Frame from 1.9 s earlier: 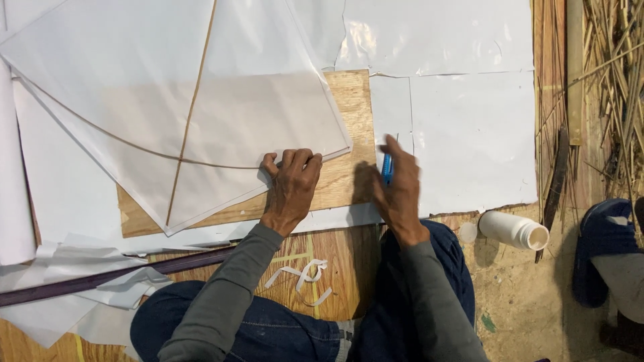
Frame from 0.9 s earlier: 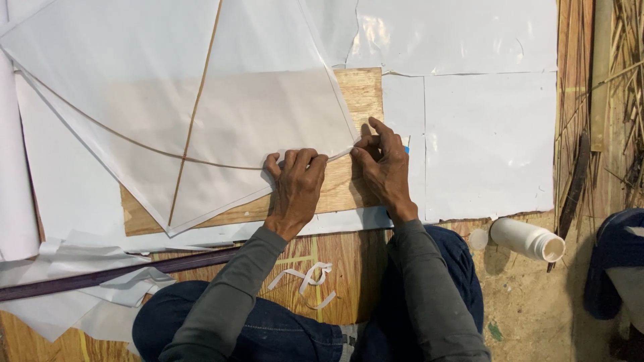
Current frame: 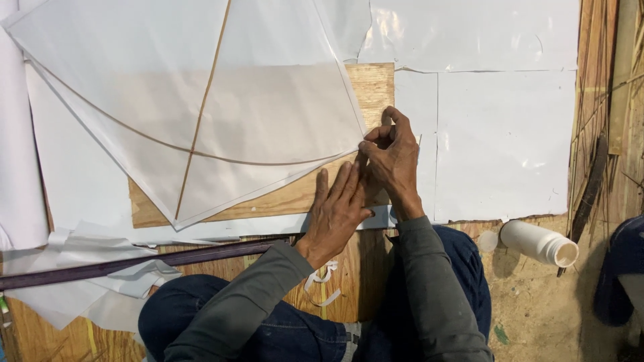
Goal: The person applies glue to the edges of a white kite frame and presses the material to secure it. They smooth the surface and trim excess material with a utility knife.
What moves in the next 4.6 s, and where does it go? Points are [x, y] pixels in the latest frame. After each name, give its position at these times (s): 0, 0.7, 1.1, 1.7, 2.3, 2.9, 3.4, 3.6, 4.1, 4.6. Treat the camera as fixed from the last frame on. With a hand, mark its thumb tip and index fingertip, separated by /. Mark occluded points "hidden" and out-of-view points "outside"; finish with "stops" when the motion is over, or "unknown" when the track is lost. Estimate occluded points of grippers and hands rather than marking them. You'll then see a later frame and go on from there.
left hand: [373, 206]/[365, 177] [364, 202]/[339, 157] [364, 203]/[339, 157] [304, 183]/[301, 171] [285, 173]/[275, 183] [294, 183]/[317, 164] [277, 191]/[299, 175] [271, 199]/[286, 181] [283, 192]/[289, 180] [281, 195]/[287, 180]
right hand: [363, 146]/[389, 109] [363, 145]/[387, 110] [358, 142]/[389, 109] [343, 148]/[380, 108] [343, 148]/[381, 110] [343, 148]/[381, 109] [343, 148]/[381, 110] [344, 148]/[381, 111] [328, 166]/[367, 118] [362, 144]/[401, 106]

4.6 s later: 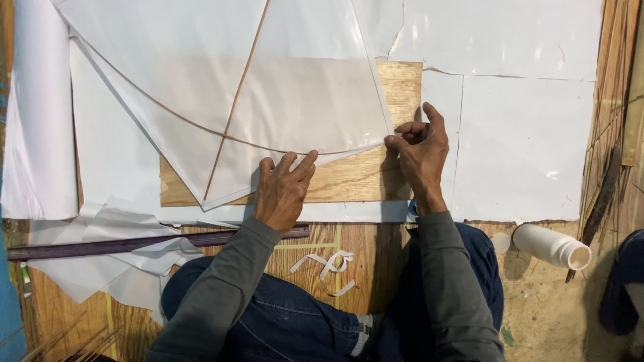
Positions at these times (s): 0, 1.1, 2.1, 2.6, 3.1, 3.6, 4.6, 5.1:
white kite with bamboo frame: [243, 69] [244, 68] [267, 53] [270, 55] stops
left hand: [302, 183]/[310, 169] [291, 158]/[301, 156] [328, 135]/[333, 133] [317, 160]/[316, 141] [311, 156]/[316, 141] [298, 167]/[297, 160] [292, 175]/[286, 171] [291, 167]/[285, 175]
right hand: [386, 138]/[426, 104] [378, 138]/[425, 110] [371, 157]/[377, 128] [355, 168]/[358, 134] [341, 174]/[342, 145] stops

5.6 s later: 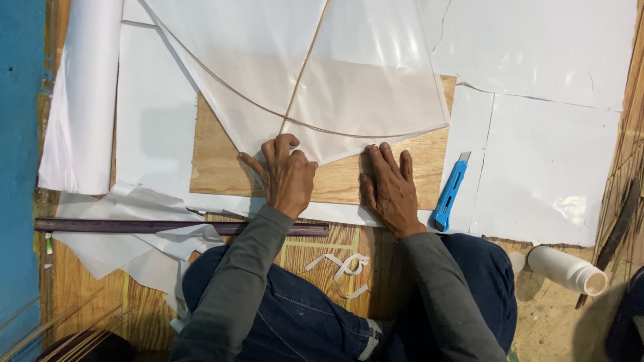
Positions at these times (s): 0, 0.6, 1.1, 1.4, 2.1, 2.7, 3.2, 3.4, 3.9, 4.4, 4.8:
left hand: [312, 165]/[304, 171] [295, 166]/[295, 155] [317, 188]/[308, 156] [322, 185]/[315, 156] [324, 174]/[325, 161] [315, 175]/[325, 161] [308, 180]/[323, 163] [306, 184]/[323, 162] [303, 190]/[321, 163] [300, 178]/[320, 164] [306, 180]/[320, 164]
right hand: [364, 176]/[370, 147] [360, 169]/[373, 138] [393, 145]/[413, 115] [366, 165]/[366, 136] [354, 160]/[343, 129] [365, 171]/[363, 143] [348, 175]/[364, 134] [311, 208]/[322, 167] [307, 209]/[317, 171] [299, 221]/[306, 183] [297, 224]/[304, 186]

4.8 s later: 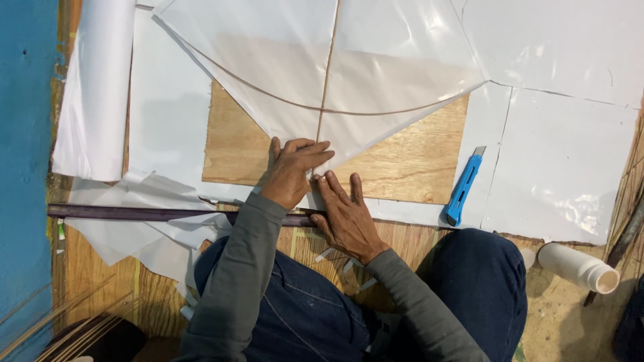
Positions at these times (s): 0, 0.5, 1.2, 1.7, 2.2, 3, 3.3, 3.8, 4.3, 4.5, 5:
left hand: [319, 171]/[333, 156] [319, 170]/[325, 150] [320, 180]/[330, 149] [318, 177]/[331, 153] [265, 169]/[281, 140] [276, 157]/[276, 129] [313, 156]/[308, 132] [386, 173]/[392, 158] [382, 168]/[398, 162] [386, 170]/[397, 162] [386, 173]/[394, 165]
right hand: [309, 216]/[318, 178] [315, 212]/[321, 178] [336, 204]/[343, 168] [394, 149]/[414, 113] [444, 167]/[466, 137] [299, 187]/[308, 148] [389, 196]/[406, 160] [576, 286]/[609, 279] [571, 274]/[583, 277] [570, 272]/[583, 272] [568, 280]/[586, 292]

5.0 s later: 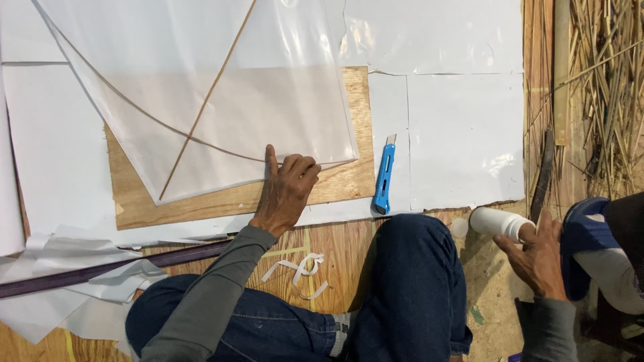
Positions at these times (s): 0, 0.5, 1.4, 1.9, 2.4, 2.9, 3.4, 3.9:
white kite with bamboo frame: [219, 73] [218, 76] [222, 92] [224, 94] stops
left hand: [313, 178]/[317, 169] [299, 182]/[322, 166] [311, 203]/[317, 196] [313, 202]/[322, 196] [316, 204]/[326, 200] [314, 207]/[326, 199] [313, 208]/[327, 198] [307, 210]/[327, 195]
right hand: [498, 238]/[516, 244] [496, 233]/[517, 225] [376, 211]/[393, 181] [386, 202]/[393, 173] [351, 215]/[342, 194] [365, 212]/[355, 196] [359, 213]/[348, 197] [366, 216]/[355, 194]

